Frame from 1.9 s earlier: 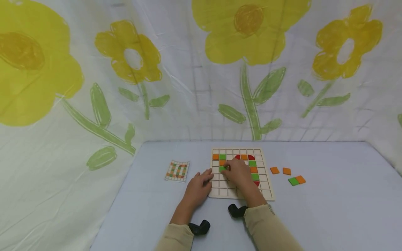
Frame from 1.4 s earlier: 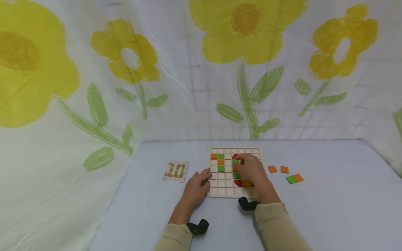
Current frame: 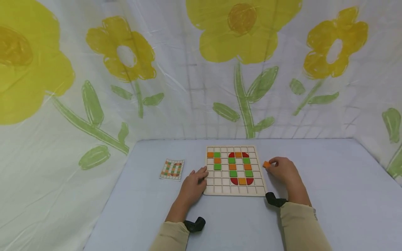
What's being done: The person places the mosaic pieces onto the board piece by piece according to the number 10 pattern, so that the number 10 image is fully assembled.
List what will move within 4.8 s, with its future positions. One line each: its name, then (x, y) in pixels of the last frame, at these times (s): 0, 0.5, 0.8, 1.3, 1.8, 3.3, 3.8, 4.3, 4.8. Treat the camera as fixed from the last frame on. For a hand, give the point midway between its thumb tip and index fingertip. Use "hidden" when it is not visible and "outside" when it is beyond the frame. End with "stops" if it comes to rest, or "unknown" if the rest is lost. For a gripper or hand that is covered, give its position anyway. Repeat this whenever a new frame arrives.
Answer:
orange square tile: (266, 165) (231, 165) (219, 173) stops
green square tile: (286, 177) (286, 177) (286, 177) (286, 177) (286, 177) (268, 170) (267, 168) (246, 167) (219, 180)
right hand: (266, 167) (229, 166) (218, 173) (218, 175) (230, 169) (267, 168) (264, 170) (242, 168) (216, 183)

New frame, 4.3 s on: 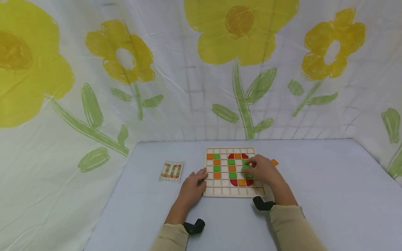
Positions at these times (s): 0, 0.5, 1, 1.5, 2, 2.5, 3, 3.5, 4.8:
green square tile: (246, 168) (218, 182) stops
orange square tile: (274, 162) (274, 162) (274, 162) (274, 162) (274, 163) (274, 164) (270, 166) (270, 166) (225, 182)
right hand: (242, 169) (215, 184) (217, 185) (219, 182) (251, 163) (267, 166) (266, 166) (267, 167) (221, 184)

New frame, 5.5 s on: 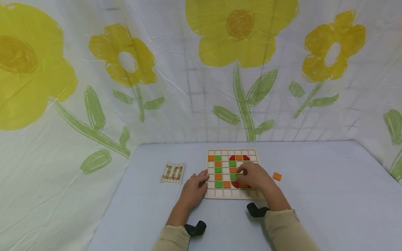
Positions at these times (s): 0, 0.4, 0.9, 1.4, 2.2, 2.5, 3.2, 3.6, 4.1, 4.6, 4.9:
orange square tile: (277, 176) (276, 176) (276, 176) (271, 173) (272, 172) (271, 172) (270, 169) (251, 166) (212, 183) stops
right hand: (234, 177) (262, 169) (272, 175) (268, 173) (272, 174) (271, 174) (270, 172) (249, 167) (210, 184) stops

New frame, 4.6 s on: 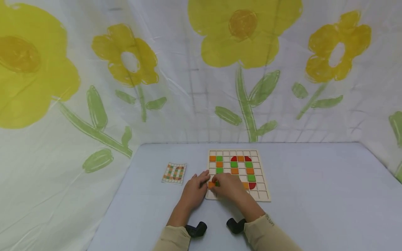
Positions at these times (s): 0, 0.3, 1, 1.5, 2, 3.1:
right hand: (209, 187) (210, 186) (211, 186) (227, 178) (262, 177) (265, 173)

